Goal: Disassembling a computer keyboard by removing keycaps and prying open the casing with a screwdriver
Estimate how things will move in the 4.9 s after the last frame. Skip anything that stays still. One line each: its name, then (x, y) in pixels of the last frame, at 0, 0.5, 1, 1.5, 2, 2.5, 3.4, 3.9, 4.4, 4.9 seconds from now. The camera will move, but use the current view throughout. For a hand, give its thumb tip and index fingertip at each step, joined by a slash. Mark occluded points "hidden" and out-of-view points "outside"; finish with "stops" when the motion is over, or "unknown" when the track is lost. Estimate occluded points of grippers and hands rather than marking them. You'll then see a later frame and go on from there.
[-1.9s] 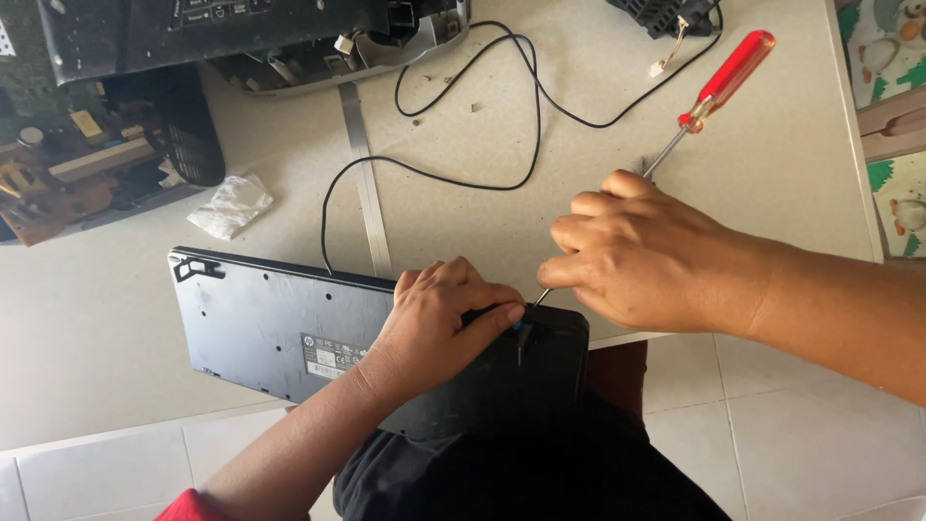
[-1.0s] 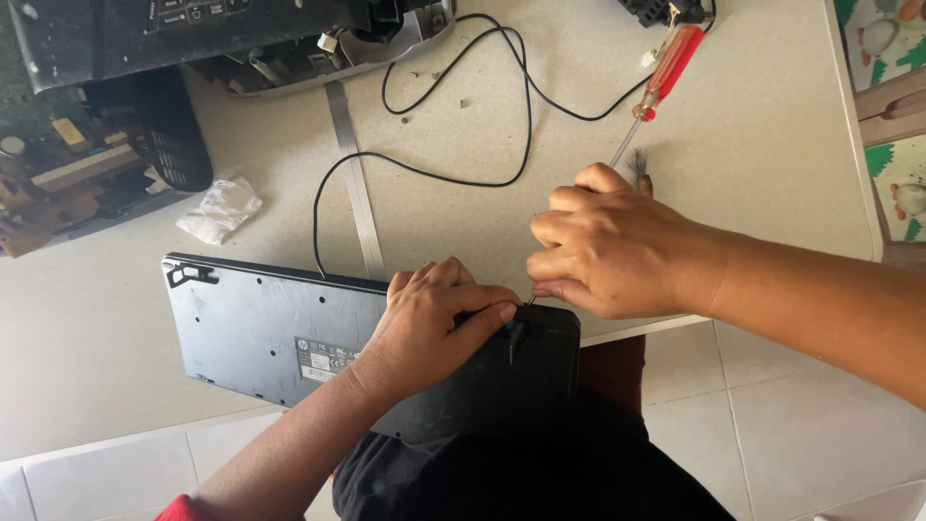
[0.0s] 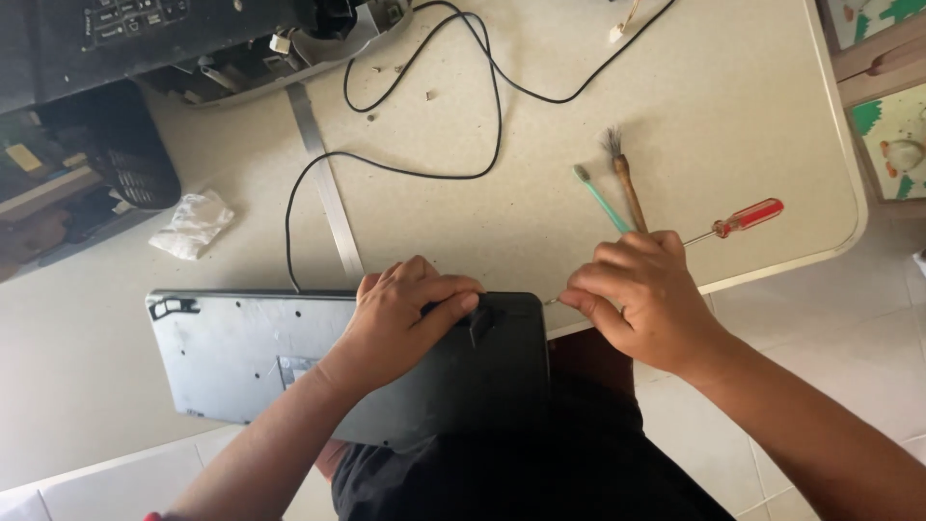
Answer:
red-handled screwdriver: (687, 243) (680, 292) (640, 265) (568, 267) (560, 262) (577, 267) (636, 256) (598, 256) (532, 246) (478, 240)
black keyboard back casing: (352, 369) (356, 364) (355, 298) (340, 300) (345, 289) (350, 289) (279, 264) (298, 275) (283, 258) (280, 268)
keyboard front half with rubber dome sheet: (354, 362) (375, 358) (357, 322) (311, 358) (277, 389) stops
left hand: (475, 300)/(480, 290) (476, 291)/(478, 285) (426, 171)/(428, 168) (420, 192)/(424, 170) (195, 353)/(161, 355) (187, 357)/(160, 350) outside (54, 376)/(45, 341) (28, 345)/(21, 300) outside
right hand: (563, 296)/(580, 302) (545, 340)/(569, 341) (542, 281)/(544, 283) (531, 271)/(538, 261) (532, 267)/(540, 256) (548, 270)/(553, 260) (588, 209)/(594, 219) (548, 236)/(549, 216) (455, 274)/(427, 242) (398, 271)/(391, 235)

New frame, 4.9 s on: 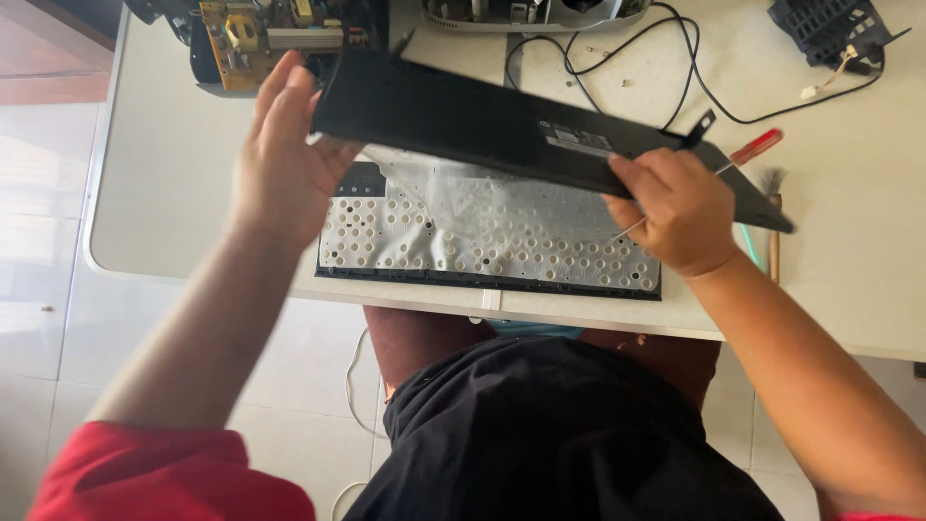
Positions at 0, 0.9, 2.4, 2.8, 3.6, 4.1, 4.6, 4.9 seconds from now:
red-handled screwdriver: (702, 182) (702, 105) hidden (809, 240) (794, 293) (824, 323) (719, 344) (707, 340)
black keyboard back casing: (535, 140) (568, 139) (559, 94) (606, 140) (572, 222) (561, 219) (495, 228) (493, 235)
transparent circuit membrane sheet: (499, 200) (484, 214) (565, 88) (599, 149) (574, 218) (562, 211) (496, 219) (494, 225)
left hand: (298, 80)/(298, 52) (381, 193)/(332, 148) (359, 77)/(339, 101) (347, 156)/(365, 169) (389, 210)/(399, 224) (385, 209)/(383, 208) (311, 198)/(308, 196) (321, 208)/(318, 207)
right hand: (610, 189)/(614, 158) (599, 119)/(623, 123) (799, 43)/(780, 30) (681, 252)/(735, 181) (719, 248)/(717, 244) (769, 272)/(775, 260) (685, 298)/(692, 309) (679, 293)/(679, 293)

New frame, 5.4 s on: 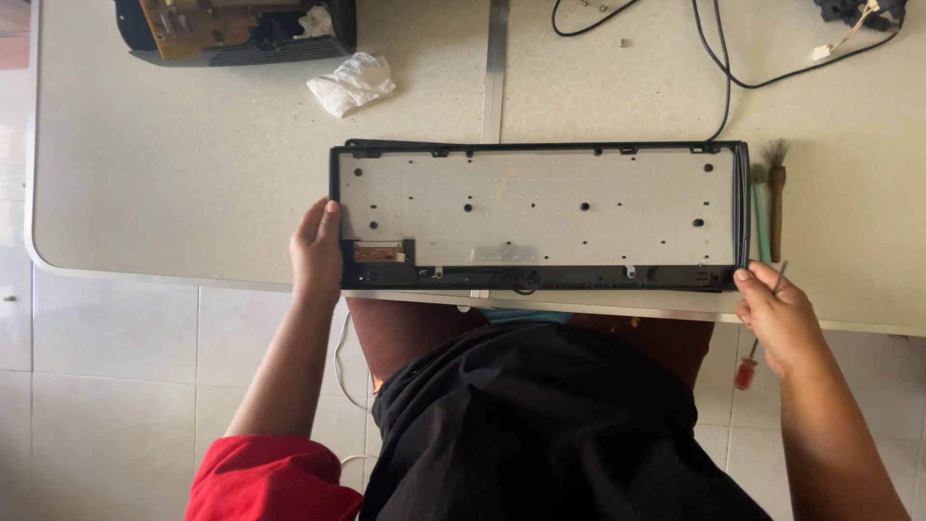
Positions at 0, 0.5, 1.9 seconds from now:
red-handled screwdriver: (764, 324) (799, 279) (835, 269)
black keyboard back casing: (534, 216) (545, 217) (572, 215)
keyboard front half with rubber dome sheet: (540, 214) (548, 213) (567, 210)
transparent circuit membrane sheet: (534, 208) (545, 210) (571, 208)
left hand: (332, 207)/(334, 200) (338, 213)/(335, 190) (344, 214)/(361, 203)
right hand: (738, 275)/(751, 260) (758, 266)/(761, 247) (881, 255)/(873, 255)

